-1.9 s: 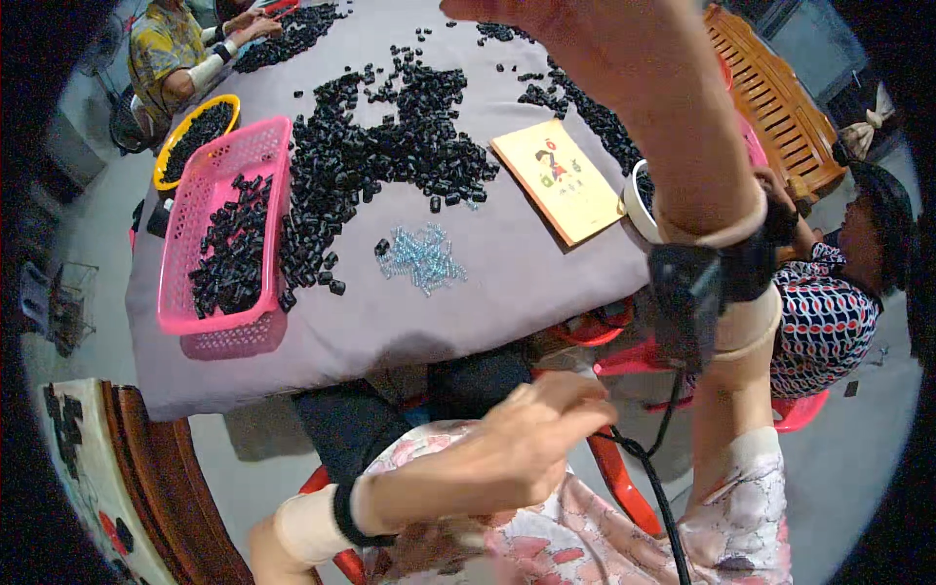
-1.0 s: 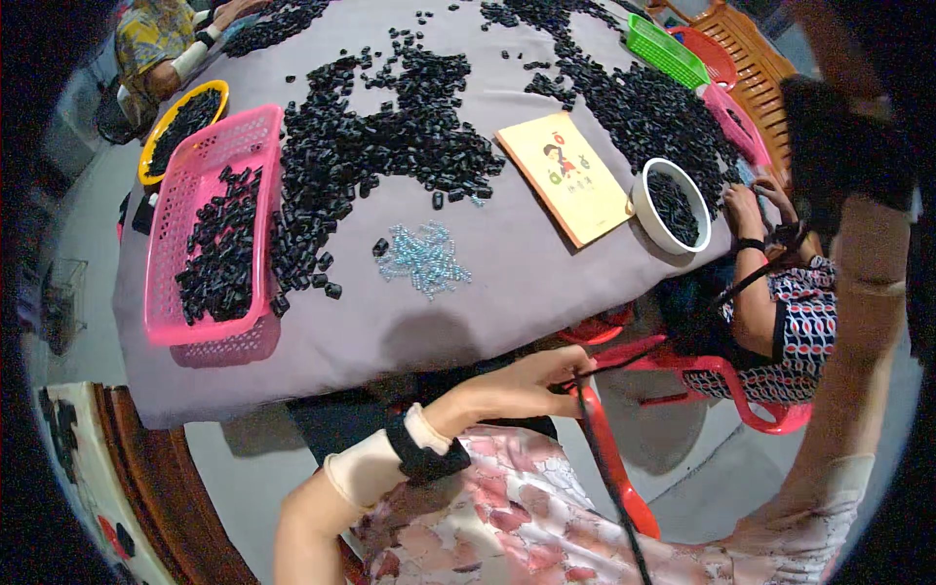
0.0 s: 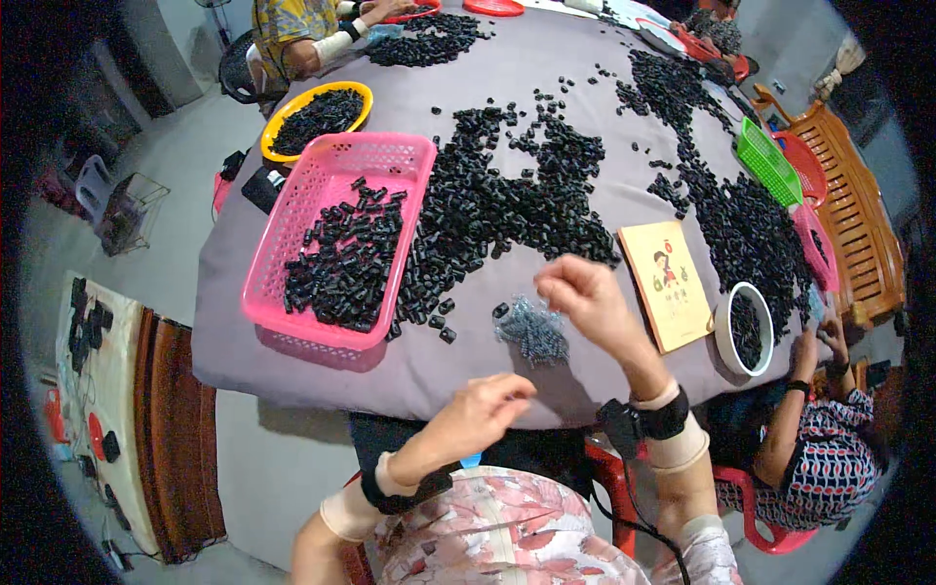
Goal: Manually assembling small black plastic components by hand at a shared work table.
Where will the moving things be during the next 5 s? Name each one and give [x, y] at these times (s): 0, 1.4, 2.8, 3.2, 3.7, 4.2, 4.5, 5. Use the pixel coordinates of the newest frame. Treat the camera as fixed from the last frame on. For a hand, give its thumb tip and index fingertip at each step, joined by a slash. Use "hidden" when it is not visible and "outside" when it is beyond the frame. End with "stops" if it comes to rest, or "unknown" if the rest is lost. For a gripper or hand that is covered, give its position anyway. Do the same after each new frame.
left hand: [527, 410]/[532, 397] [455, 325]/[448, 306] [498, 334]/[503, 323] [499, 326]/[498, 330] [494, 325]/[496, 328] [494, 341]/[506, 325] [493, 345]/[502, 326] [491, 343]/[498, 329]
right hand: [543, 284]/[540, 286] [510, 304]/[507, 290] [510, 336]/[518, 331] [511, 339]/[512, 327] [511, 338]/[509, 327] [522, 332]/[520, 331] [517, 336]/[515, 335] [520, 340]/[519, 338]

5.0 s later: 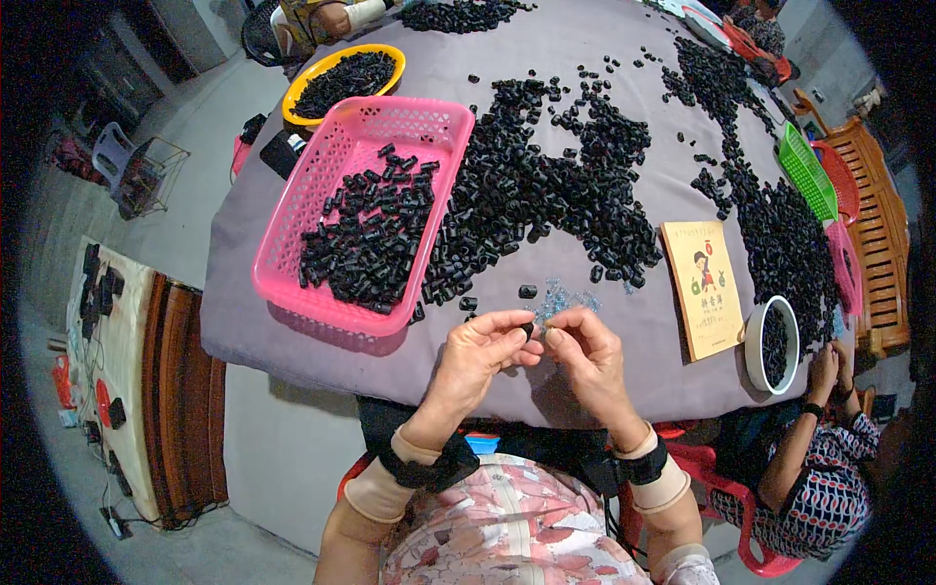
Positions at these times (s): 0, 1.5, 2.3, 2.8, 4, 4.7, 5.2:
small black plastic shell: [526, 331] [517, 331] [521, 336] [503, 315] stops
left hand: [520, 334]/[529, 319] [501, 323]/[509, 315] [513, 333]/[520, 326] [492, 309]/[500, 301] stops
right hand: [552, 334]/[550, 332] [534, 344]/[535, 339] [524, 346]/[535, 341] [548, 254]/[547, 244] [568, 250]/[565, 242] [556, 259]/[546, 249] [537, 234]/[528, 228]

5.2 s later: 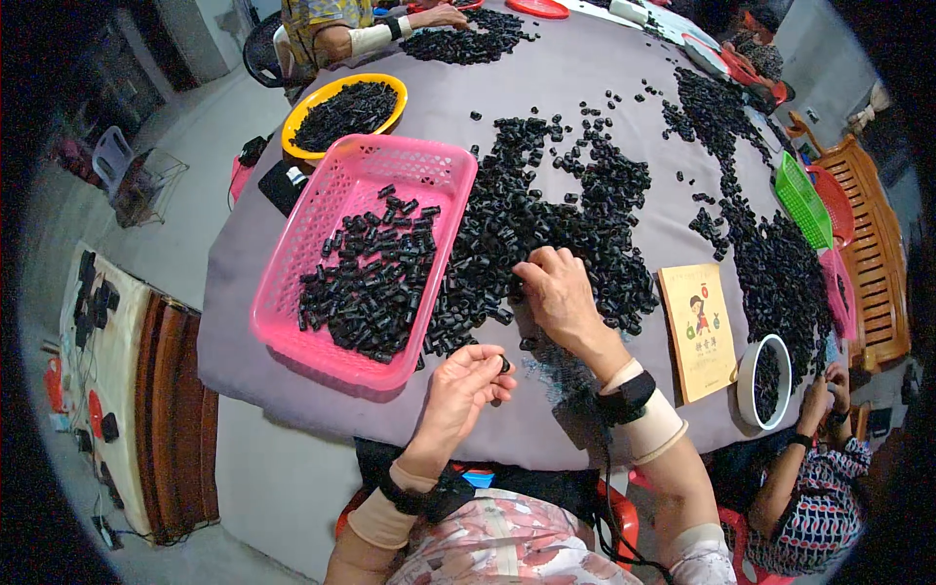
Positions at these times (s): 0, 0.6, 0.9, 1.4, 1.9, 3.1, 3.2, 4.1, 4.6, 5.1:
small black plastic shell: [505, 364] [505, 364] [504, 362] [516, 363] [514, 364] [515, 378] [517, 379] [518, 381] [510, 387] [528, 404]
small black plastic shell: hidden hidden [538, 313] [526, 366] [544, 368] [523, 383] [523, 384] [523, 385] [517, 393] [532, 407]
left hand: [492, 359]/[499, 351] [493, 359]/[500, 347] [493, 358]/[500, 347] [505, 361]/[509, 351] [502, 361]/[504, 350] [506, 373]/[507, 361] [507, 373]/[507, 361] [511, 374]/[514, 364] [507, 383]/[508, 364] [515, 400]/[516, 381]
right hand: [535, 282]/[526, 276] [543, 295]/[534, 287] [545, 319]/[537, 306] [536, 368]/[529, 353] [541, 374]/[540, 364] [521, 393]/[530, 383] [520, 393]/[531, 383] [520, 394]/[533, 387] [509, 406]/[518, 378] [516, 429]/[515, 392]

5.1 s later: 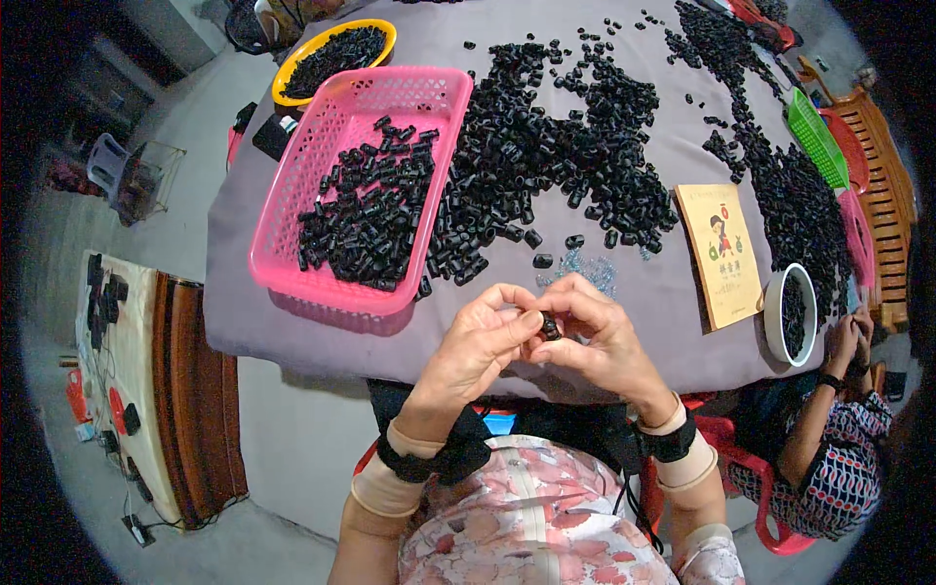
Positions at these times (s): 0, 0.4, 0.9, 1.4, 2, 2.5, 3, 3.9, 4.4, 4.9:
small black plastic shell: [547, 325] [544, 328] [543, 328] [539, 320] [528, 317] [515, 322] hidden hidden hidden hidden
small black plastic shell: [551, 328] [548, 331] [547, 329] [543, 321] [533, 320] [518, 324] hidden hidden hidden hidden
left hand: [533, 321]/[533, 300] [537, 323]/[531, 297] [530, 321]/[525, 302] [526, 314]/[524, 300] [516, 312]/[516, 281] [507, 315]/[509, 290] [395, 232]/[372, 212] [436, 260]/[423, 240] [519, 302]/[522, 282] [523, 302]/[522, 286]
right hand: [535, 354]/[532, 312] [530, 361]/[528, 315] [524, 352]/[523, 317] [522, 342]/[528, 310] [512, 347]/[518, 299] [493, 347]/[505, 313] [612, 262]/[613, 258] [565, 173]/[567, 138] [575, 210]/[569, 192] [601, 276]/[596, 269]

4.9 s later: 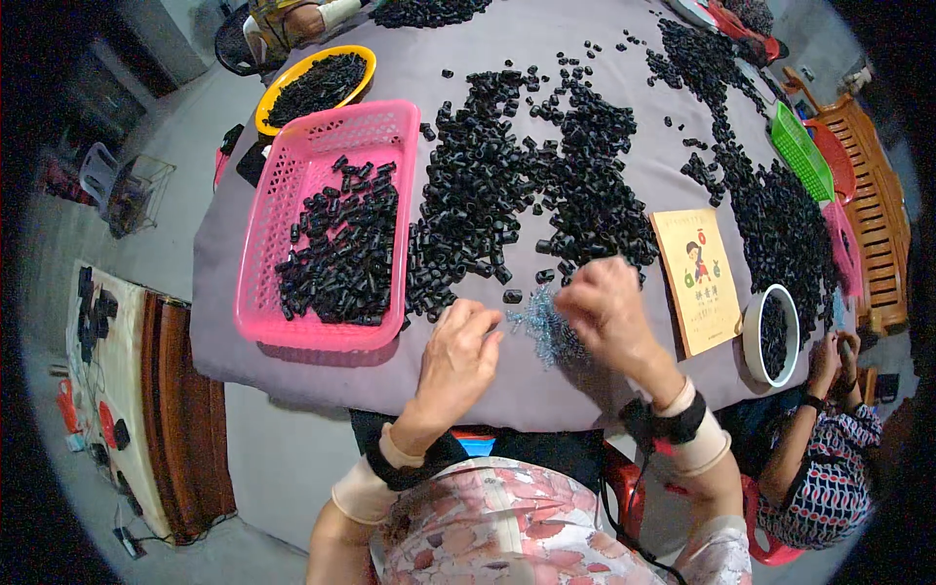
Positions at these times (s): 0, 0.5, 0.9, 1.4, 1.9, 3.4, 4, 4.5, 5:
small black plastic shell: [512, 295] [515, 296] [513, 297] [489, 323] [497, 325] [491, 314] stops
left hand: [494, 336]/[493, 320] [501, 310]/[504, 291] [513, 302]/[508, 286] [493, 330]/[494, 308] [489, 322]/[490, 311] [477, 308]/[482, 304] stops
right hand: [572, 310]/[566, 303] [521, 335]/[518, 329] [525, 336]/[526, 330] [524, 338]/[521, 328] [520, 336]/[517, 324] [496, 327]/[510, 322] [571, 278]/[572, 269] [568, 258]/[568, 253] [551, 249]/[544, 242]

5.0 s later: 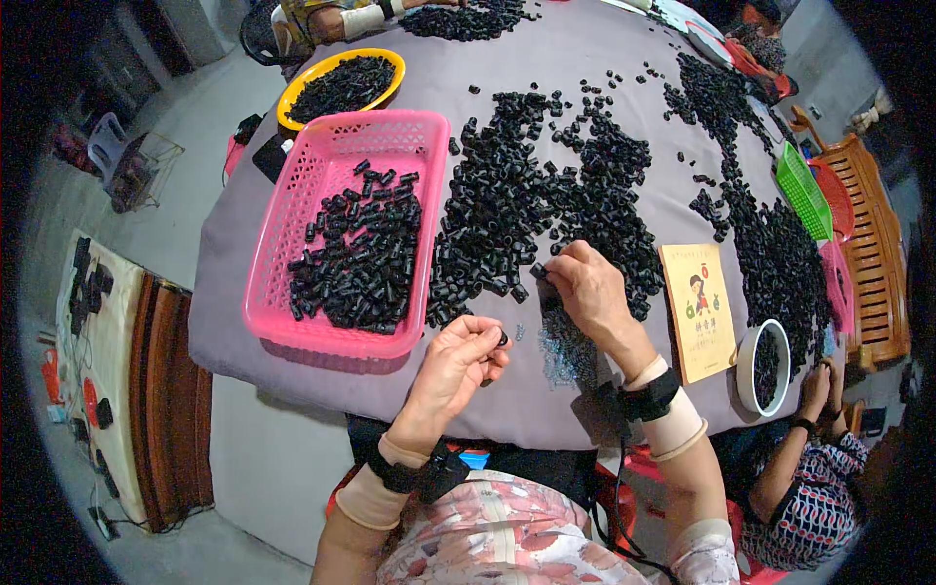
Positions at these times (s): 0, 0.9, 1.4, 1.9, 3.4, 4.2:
small black plastic shell: [500, 334] [498, 332] [504, 332] [504, 334] [506, 348] [503, 353]
small black plastic shell: hidden [541, 300] [517, 338] [513, 340] [509, 351] [506, 356]
right hand: [561, 273]/[555, 266] [550, 297]/[550, 293] [522, 337]/[519, 331] [517, 342]/[516, 337] [495, 364]/[492, 334] [494, 369]/[491, 346]

